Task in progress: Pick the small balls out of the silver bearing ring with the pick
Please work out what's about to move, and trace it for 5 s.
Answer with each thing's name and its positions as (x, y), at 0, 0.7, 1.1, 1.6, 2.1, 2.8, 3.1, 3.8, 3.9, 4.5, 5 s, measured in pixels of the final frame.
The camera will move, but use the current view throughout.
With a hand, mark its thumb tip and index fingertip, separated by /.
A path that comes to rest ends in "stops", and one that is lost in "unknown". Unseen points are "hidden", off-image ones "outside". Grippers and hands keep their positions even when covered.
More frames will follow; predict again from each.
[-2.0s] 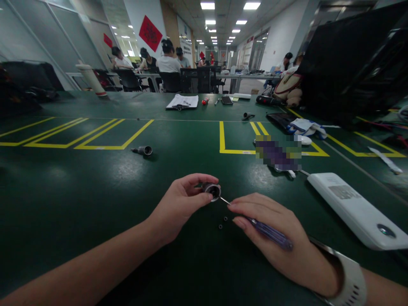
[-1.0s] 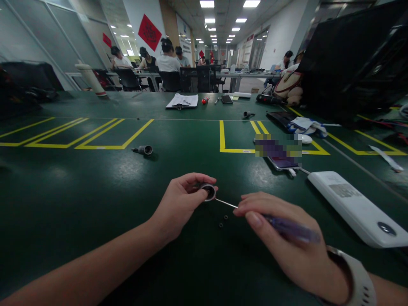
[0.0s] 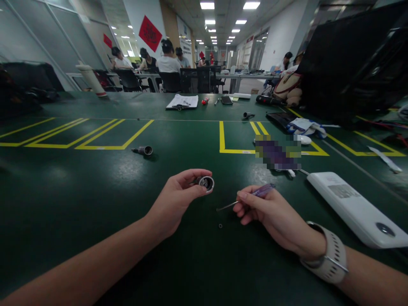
silver bearing ring housing: (206, 184) (210, 190) (209, 191) (208, 192) (206, 190) (206, 184) (207, 183) (212, 191) (213, 193) stops
purple-handled pick: (250, 196) (255, 207) (247, 224) (242, 233) (260, 217) (253, 215) (244, 203) (254, 214) (253, 216) (250, 230) (248, 232)
tiny metal ring: (220, 226) (220, 226) (220, 226) (220, 226) (220, 226) (220, 226) (212, 219) hidden hidden hidden hidden
left hand: (212, 187)/(212, 175) (216, 191)/(218, 179) (214, 189)/(217, 180) (213, 188)/(217, 179) (211, 186)/(214, 177) (210, 186)/(208, 174) (211, 186)/(209, 174) (215, 191)/(215, 182) (215, 192)/(216, 184) stops
right hand: (238, 192)/(237, 199) (240, 208)/(228, 198) (236, 225)/(220, 208) (233, 229)/(216, 214) (242, 217)/(231, 211) (234, 210)/(235, 226) (238, 193)/(233, 205) (238, 215)/(228, 207) (237, 218)/(227, 209) (234, 230)/(220, 217) (233, 230)/(218, 219)

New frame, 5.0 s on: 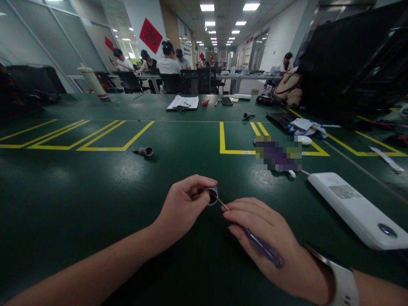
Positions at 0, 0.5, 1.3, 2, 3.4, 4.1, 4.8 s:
silver bearing ring housing: (211, 196) (194, 170) (189, 166) (190, 170) (190, 171) (192, 172) (193, 175)
purple-handled pick: (249, 234) (245, 211) (217, 177) (218, 172) (204, 171) stops
left hand: (213, 192)/(217, 186) (198, 177)/(201, 162) (201, 168)/(193, 168) (201, 170)/(193, 173) (201, 172)/(195, 174) (200, 171)/(195, 175) (202, 175)/(197, 178)
right hand: (234, 232)/(219, 220) (232, 210)/(223, 208) (208, 177)/(204, 179) (213, 170)/(206, 172) (214, 169)/(207, 173) (213, 170)/(206, 174) (216, 167)/(211, 173)

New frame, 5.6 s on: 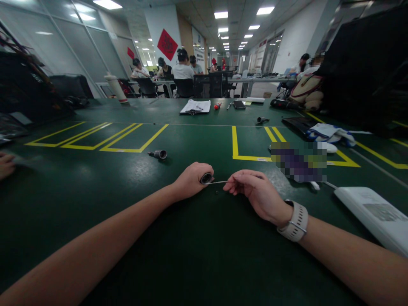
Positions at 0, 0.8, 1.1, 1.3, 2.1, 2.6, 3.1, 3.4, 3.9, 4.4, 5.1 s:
purple-handled pick: (223, 182) (232, 192) (232, 191) (235, 181) (222, 180) (236, 183) (236, 187) (236, 183) (237, 182) (222, 179) (223, 182)
right hand: (233, 176)/(229, 183) (223, 192)/(215, 195) (223, 190)/(217, 194) (228, 180)/(220, 184) (230, 177)/(224, 182) (227, 183)/(219, 188) (225, 185)/(219, 190) (227, 181)/(220, 187) (228, 179)/(222, 184) (230, 175)/(224, 180) (232, 175)/(229, 184)

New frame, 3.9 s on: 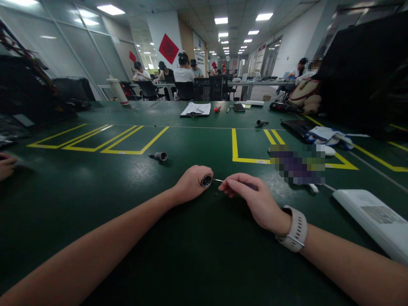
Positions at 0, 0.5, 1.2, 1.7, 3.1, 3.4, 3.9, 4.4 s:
purple-handled pick: (237, 184) (222, 181) (223, 184) (225, 181) (233, 193) (234, 191) (223, 181) (225, 182)
tiny metal ring: hidden hidden (211, 191) (206, 199) stops
right hand: (228, 181)/(222, 186) (230, 177)/(224, 182) (232, 178)/(229, 186) (234, 179)/(230, 185) (222, 193)/(215, 198) (224, 191)/(216, 197) (231, 178)/(224, 184) (230, 180)/(223, 187)

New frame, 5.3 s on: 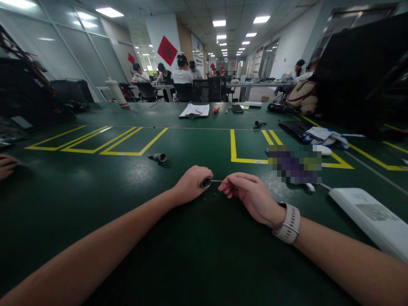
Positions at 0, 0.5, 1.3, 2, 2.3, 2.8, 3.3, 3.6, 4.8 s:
silver bearing ring housing: (205, 183) (207, 184) (207, 186) (206, 181) (205, 180) (195, 166) (189, 163) (195, 165) (217, 192)
purple-handled pick: (221, 181) (235, 186) (235, 184) (223, 183) (225, 185) (223, 184) (223, 241) (257, 225) (264, 208)
tiny metal ring: (215, 194) (215, 194) (215, 194) (215, 194) (215, 194) (215, 194) (215, 194) (215, 194) (234, 220)
left hand: (208, 181)/(208, 185) (208, 182)/(207, 186) (209, 181)/(208, 186) (206, 182)/(207, 184) (206, 180)/(207, 182) (208, 165)/(197, 166) (203, 161)/(193, 162) (207, 167)/(199, 163) (220, 201)/(222, 180)
right hand: (229, 178)/(224, 184) (223, 184)/(217, 192) (223, 183)/(217, 191) (231, 178)/(229, 187) (233, 180)/(232, 189) (220, 190)/(213, 185) (229, 249)/(213, 259) (253, 236)/(240, 230) (262, 200)/(259, 209)

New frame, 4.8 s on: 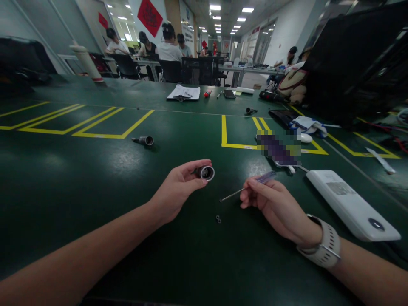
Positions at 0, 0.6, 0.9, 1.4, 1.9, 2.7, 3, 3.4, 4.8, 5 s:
silver bearing ring housing: (206, 173) (212, 180) (208, 184) (207, 184) (201, 178) (202, 174) (204, 177) (211, 186) (200, 173) (201, 174)
purple-handled pick: (250, 187) (252, 207) (242, 216) (242, 216) (251, 200) (247, 216) (247, 217) (246, 215) (250, 201) (249, 203)
tiny metal ring: (217, 217) (217, 217) (217, 217) (217, 217) (217, 217) (217, 202) (213, 187) hidden hidden hidden
left hand: (209, 182)/(211, 162) (214, 188)/(218, 170) (213, 185)/(216, 174) (211, 184)/(216, 175) (207, 177)/(210, 169) (207, 178)/(206, 165) (208, 179)/(209, 166) (215, 187)/(219, 175) (200, 169)/(205, 162) (201, 170)/(206, 162)
right hand: (249, 180)/(245, 188) (240, 209)/(228, 201) (234, 221)/(218, 209) (233, 221)/(219, 208) (243, 197)/(238, 208) (237, 215)/(231, 220) (236, 220)/(226, 211) (234, 218)/(222, 206) (243, 194)/(240, 211) (242, 195)/(238, 210)

